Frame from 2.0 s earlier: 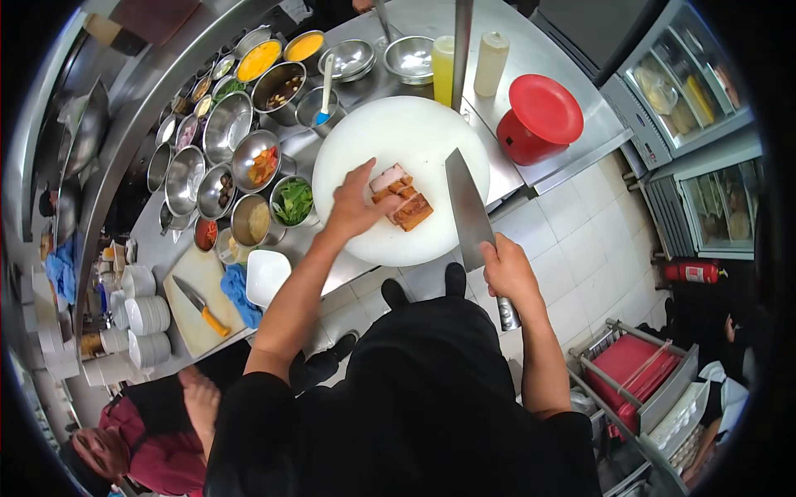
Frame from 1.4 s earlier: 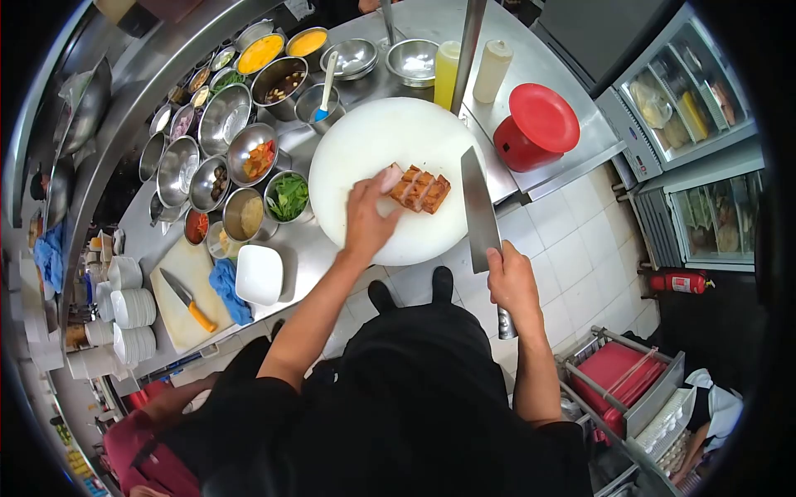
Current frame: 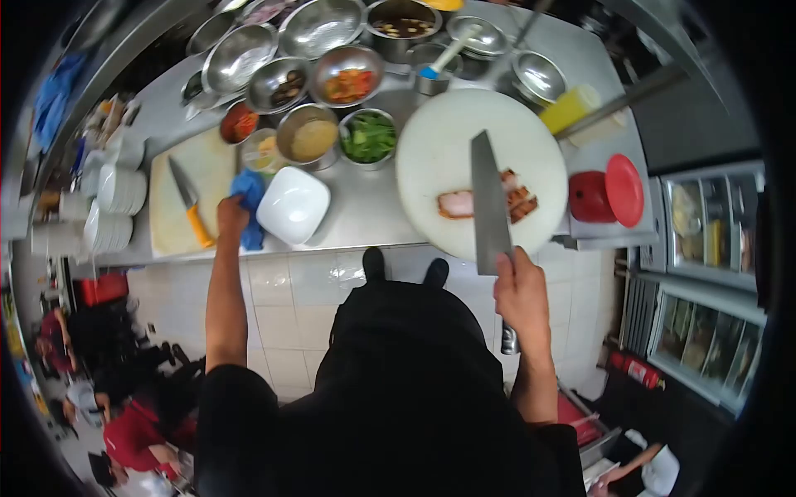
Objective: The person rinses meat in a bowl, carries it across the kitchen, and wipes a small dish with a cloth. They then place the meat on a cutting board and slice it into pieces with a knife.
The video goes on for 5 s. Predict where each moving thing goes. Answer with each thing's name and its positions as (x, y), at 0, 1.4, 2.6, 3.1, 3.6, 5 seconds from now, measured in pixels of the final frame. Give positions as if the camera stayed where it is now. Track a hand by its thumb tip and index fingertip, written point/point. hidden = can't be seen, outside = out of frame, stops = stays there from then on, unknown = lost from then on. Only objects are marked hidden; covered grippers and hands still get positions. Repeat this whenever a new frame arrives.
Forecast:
large steel chef's knife: (494, 230) (486, 236) (498, 249) (482, 232) (559, 258) (496, 257)
roast pork belly slice: (456, 204) (457, 205) (463, 208) (463, 208) (449, 152) (441, 135)
roast pork belly slice: (507, 181) (507, 181) (507, 181) (507, 181) (507, 181) (461, 209)
left hand: (245, 207)/(248, 193) (446, 217)/(454, 191) (463, 217)/(470, 196) (460, 214)/(467, 193) (458, 158)/(463, 140) (455, 216)/(465, 196)
right hand: (502, 253)/(503, 266) (498, 263)/(506, 265) (510, 273)/(514, 277) (488, 252)/(494, 254) (561, 275)/(560, 282) (507, 276)/(513, 282)

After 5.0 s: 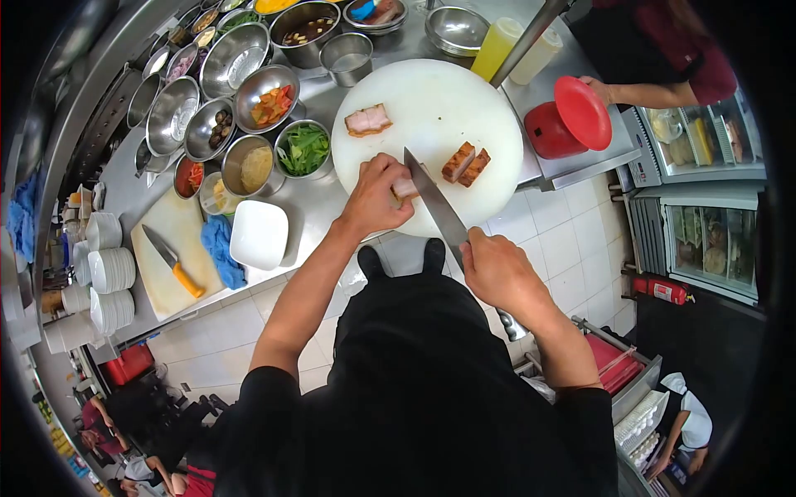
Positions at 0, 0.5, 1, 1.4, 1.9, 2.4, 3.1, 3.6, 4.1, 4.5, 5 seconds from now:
large steel chef's knife: (449, 226) (438, 203) (422, 206) (435, 199) (459, 220) (440, 199) (456, 218) (444, 202) (433, 141) (417, 158) (524, 143)
roast pork belly slice: (405, 188) (403, 184) (411, 179) (403, 186) (413, 184) (412, 185) (418, 183) (399, 159) (377, 78) (374, 112) (366, 116)
left hand: (404, 197)/(406, 174) (399, 198)/(397, 168) (398, 197)/(397, 181) (412, 200)/(404, 165) (418, 193)/(415, 163) (419, 193)/(416, 168) (414, 208)/(401, 165) (400, 172)/(391, 148) (377, 100)/(363, 66) (372, 129)/(361, 101) (448, 158)/(435, 134)
right hand: (466, 243)/(476, 247) (460, 237)/(465, 232) (437, 229)/(441, 223) (454, 231)/(461, 224) (475, 235)/(485, 237) (460, 227)/(464, 219) (462, 264)/(469, 263) (427, 173)/(430, 153) (451, 155)/(451, 155) (435, 175)/(436, 175) (532, 148)/(533, 167)

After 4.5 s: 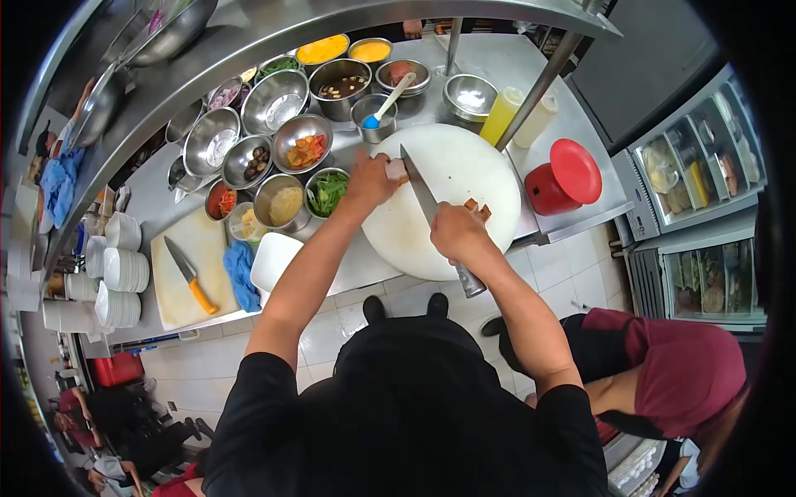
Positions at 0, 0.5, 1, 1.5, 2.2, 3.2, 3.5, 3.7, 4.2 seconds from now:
large steel chef's knife: (429, 209) (517, 197) (489, 232) (462, 267) (452, 269) (469, 269) (449, 246) (456, 245) (472, 274)
roast pork belly slice: (470, 206) (460, 211) (437, 227) (431, 237) (434, 230) (434, 238) (432, 237) (433, 236) (438, 234)
left hand: (392, 183)/(385, 157) (455, 212)/(446, 190) (434, 236)/(433, 202) (426, 247)/(429, 227) (421, 247)/(422, 229) (435, 244)/(437, 222) (434, 243)/(435, 227) (436, 245)/(436, 222) (447, 254)/(434, 213)
right hand: (443, 224)/(444, 225) (523, 201)/(524, 217) (497, 246)/(502, 254) (473, 281)/(483, 285) (462, 283)/(469, 282) (480, 281)/(489, 283) (460, 270)/(465, 269) (470, 272)/(475, 272) (484, 292)/(492, 295)

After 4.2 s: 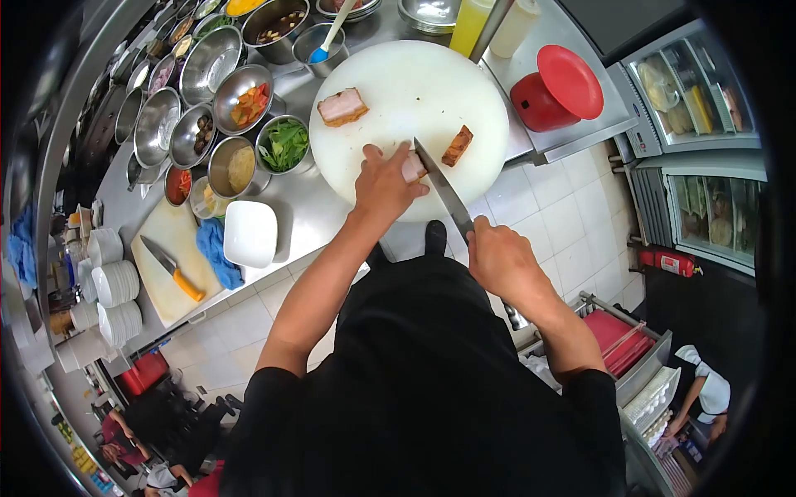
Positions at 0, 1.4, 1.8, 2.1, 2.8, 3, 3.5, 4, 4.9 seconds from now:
large steel chef's knife: (456, 214) (515, 167) (473, 200) (463, 220) (451, 218) (432, 194) (469, 209) (455, 189) (462, 109)
roast pork belly slice: (412, 168) (338, 99) stops
browned roast pork belly slice: (458, 145) (459, 144) (434, 175) (422, 177) stops
left hand: (425, 189)/(402, 143) (457, 153)/(444, 117) (412, 171)/(417, 149) (418, 186)/(421, 167) (412, 188)/(413, 170) (411, 187)/(410, 173) (430, 182)/(429, 160) (432, 183)/(431, 158) (419, 185)/(413, 156)
right hand: (474, 235)/(484, 236) (519, 179)/(526, 189) (490, 222)/(499, 227) (480, 236)/(490, 241) (475, 241)/(483, 242) (453, 226)/(458, 223) (486, 227)/(496, 229) (471, 209)/(478, 203) (431, 169)/(440, 152)

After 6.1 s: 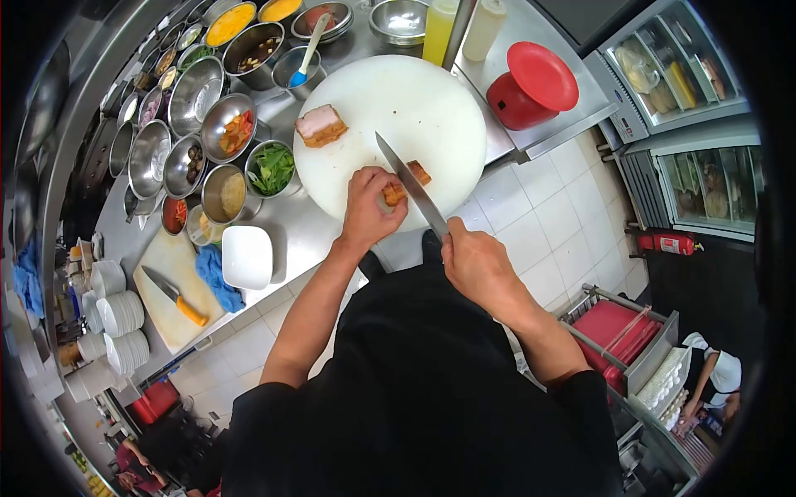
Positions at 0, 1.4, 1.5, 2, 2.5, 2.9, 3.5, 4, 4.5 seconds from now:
large steel chef's knife: (429, 211) (431, 121) stops
browned roast pork belly slice: (403, 185) (405, 184) (406, 185) (406, 184) (406, 180) (402, 178) (318, 119) (316, 119) (324, 116)
left hand: (399, 197)/(396, 181) (406, 203)/(393, 167) (410, 200)/(400, 164) (407, 200)/(395, 161) (403, 197)/(397, 163) (397, 191)/(388, 156) (325, 149)/(292, 120) (324, 138)/(292, 115) (300, 115)/(309, 100)
right hand: (449, 239)/(456, 237) (418, 196)/(416, 164) (419, 196)/(415, 163) (419, 193)/(417, 164) (417, 189)/(418, 163) (414, 184)/(413, 160) (341, 144)/(334, 96) (335, 120)/(330, 97) (343, 132)/(332, 112)

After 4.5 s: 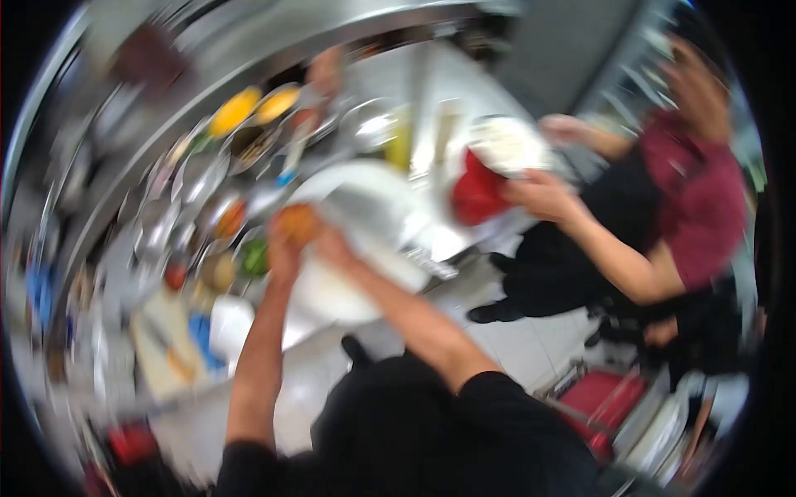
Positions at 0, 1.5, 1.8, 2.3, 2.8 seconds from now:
roast pork belly slice: (297, 229) hidden hidden hidden (226, 336)
roast pork belly slice: (297, 225) hidden hidden hidden (226, 334)
roast pork belly slice: (297, 222) hidden hidden hidden (226, 332)
browned roast pork belly slice: (297, 220) hidden hidden hidden (225, 330)
left hand: (275, 221)/(285, 207) (237, 333)/(229, 333) (233, 329)/(218, 325) (243, 324)/(236, 314) (228, 342)/(206, 330)
right hand: (314, 234)/(307, 215) (231, 333)/(230, 328) (232, 336)/(233, 331) (235, 333)/(235, 326) (239, 320)/(231, 317)

